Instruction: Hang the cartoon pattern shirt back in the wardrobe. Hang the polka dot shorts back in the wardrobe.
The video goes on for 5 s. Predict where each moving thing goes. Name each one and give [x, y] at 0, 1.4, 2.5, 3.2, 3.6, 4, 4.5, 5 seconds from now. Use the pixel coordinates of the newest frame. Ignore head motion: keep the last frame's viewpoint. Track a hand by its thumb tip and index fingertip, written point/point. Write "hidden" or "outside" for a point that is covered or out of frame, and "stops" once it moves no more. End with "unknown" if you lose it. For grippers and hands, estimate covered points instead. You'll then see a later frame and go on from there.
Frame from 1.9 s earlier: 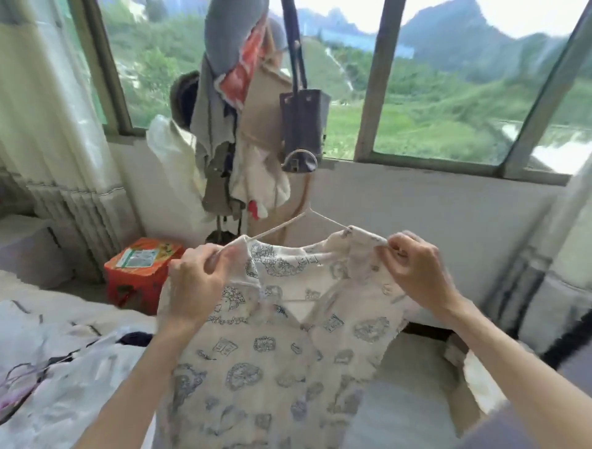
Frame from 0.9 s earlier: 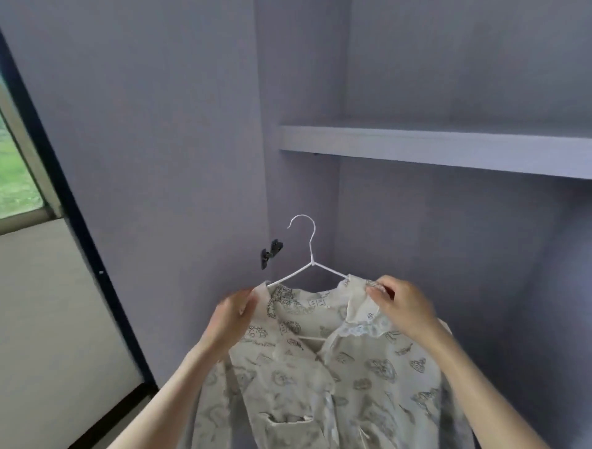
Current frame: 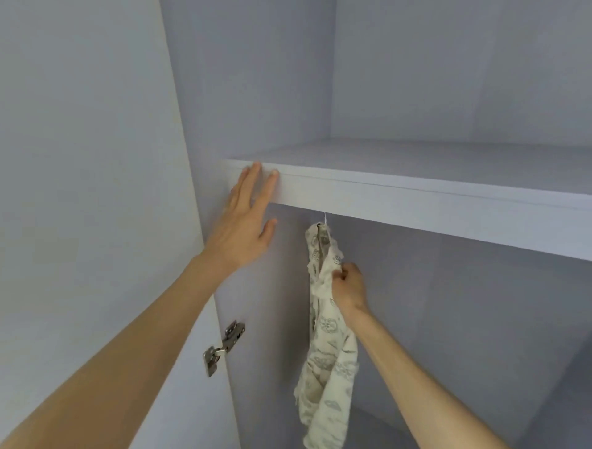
cartoon pattern shirt on white hanger: [328, 338] [279, 311] [279, 333] stops
left hand: [271, 217]/[269, 171] [255, 206]/[258, 163] outside unknown
right hand: [340, 273]/[332, 273] [265, 266]/[276, 243] outside unknown

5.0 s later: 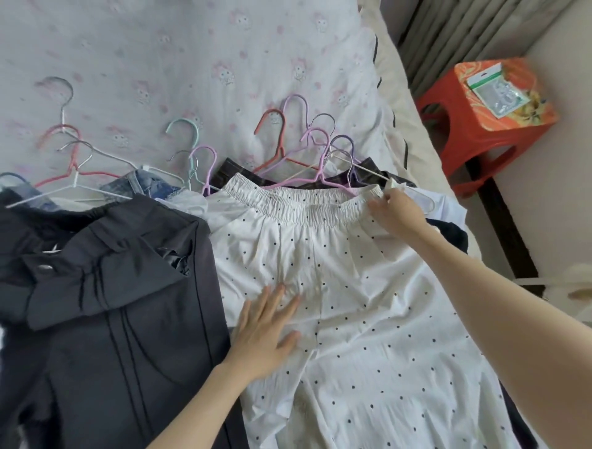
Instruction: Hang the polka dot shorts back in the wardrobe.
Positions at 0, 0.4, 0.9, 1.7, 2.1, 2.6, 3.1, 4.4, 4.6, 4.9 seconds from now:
white polka dot shorts on pink hanger: [347, 301] [342, 309] [364, 354] outside hidden hidden hidden hidden hidden hidden
left hand: [298, 332]/[299, 290] [285, 334]/[290, 299] [372, 319]/[361, 240] unknown
right hand: [373, 201]/[381, 208] [378, 230]/[397, 251] outside unknown

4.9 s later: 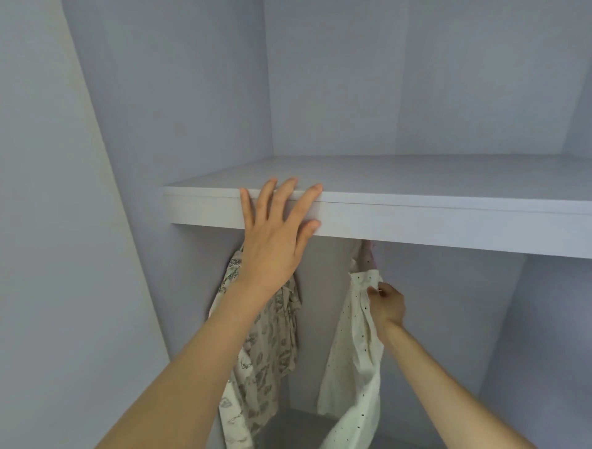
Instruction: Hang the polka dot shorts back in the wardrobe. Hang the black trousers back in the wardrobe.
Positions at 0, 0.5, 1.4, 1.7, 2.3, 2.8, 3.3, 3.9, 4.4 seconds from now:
white polka dot shorts on pink hanger: [354, 356] [349, 365] [318, 366] stops
left hand: [313, 215]/[312, 185] [286, 245]/[297, 204] outside unknown
right hand: [374, 291]/[367, 294] [344, 290]/[340, 286] outside unknown

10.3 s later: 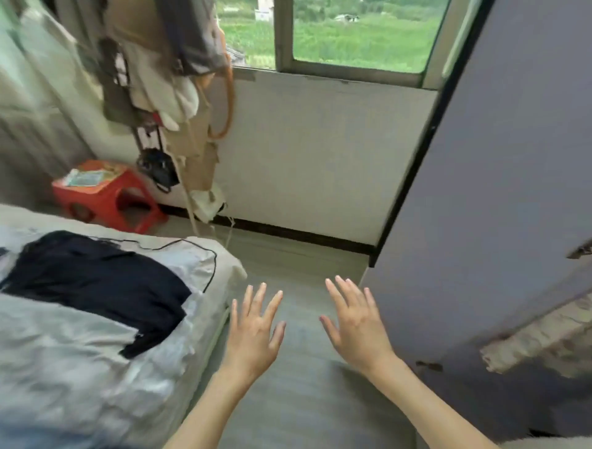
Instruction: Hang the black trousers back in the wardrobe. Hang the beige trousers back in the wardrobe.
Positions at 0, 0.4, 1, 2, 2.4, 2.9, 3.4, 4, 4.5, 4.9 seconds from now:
beige drawstring trousers on blue hanger: hidden outside outside outside outside outside outside [187, 301] [361, 315] [436, 439]
left hand: [281, 325]/[278, 298] [10, 435]/[16, 403] outside outside outside outside outside [221, 202]/[209, 196] [398, 224]/[377, 218] [544, 331]/[549, 312]
right hand: [321, 333]/[328, 292] [89, 389]/[90, 344] outside outside outside outside outside/[23, 312] [361, 253]/[368, 259] [521, 375]/[536, 405] outside

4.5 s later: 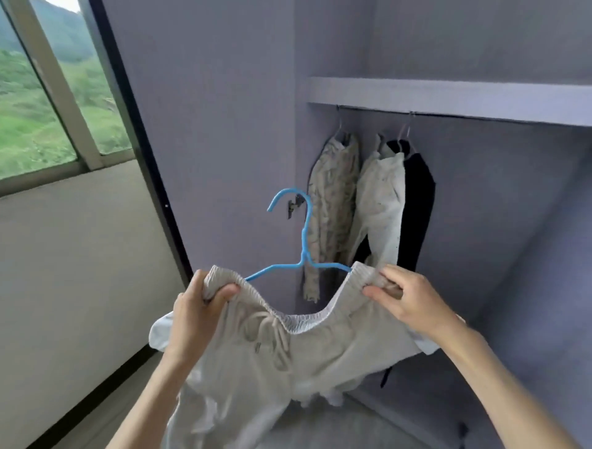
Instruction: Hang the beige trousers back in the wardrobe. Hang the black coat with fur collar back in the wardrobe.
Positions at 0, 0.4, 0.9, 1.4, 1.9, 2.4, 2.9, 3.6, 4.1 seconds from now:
beige drawstring trousers on blue hanger: [287, 366] [371, 364] [502, 365] [484, 267] [454, 213] [441, 215] [430, 214] [431, 212] hidden
left hand: [231, 284]/[213, 295] [338, 261]/[329, 251] [409, 231]/[407, 216] [428, 150]/[433, 126] [420, 97]/[423, 73] [418, 96]/[422, 72] [399, 127]/[406, 100] [328, 270]/[316, 253] outside
right hand: [360, 291]/[377, 296] [460, 299]/[501, 323] [573, 301]/[583, 319] [514, 208]/[518, 213] [471, 157]/[473, 160] [442, 167]/[444, 159] [431, 171]/[437, 160] [358, 264]/[354, 248] outside/[191, 436]

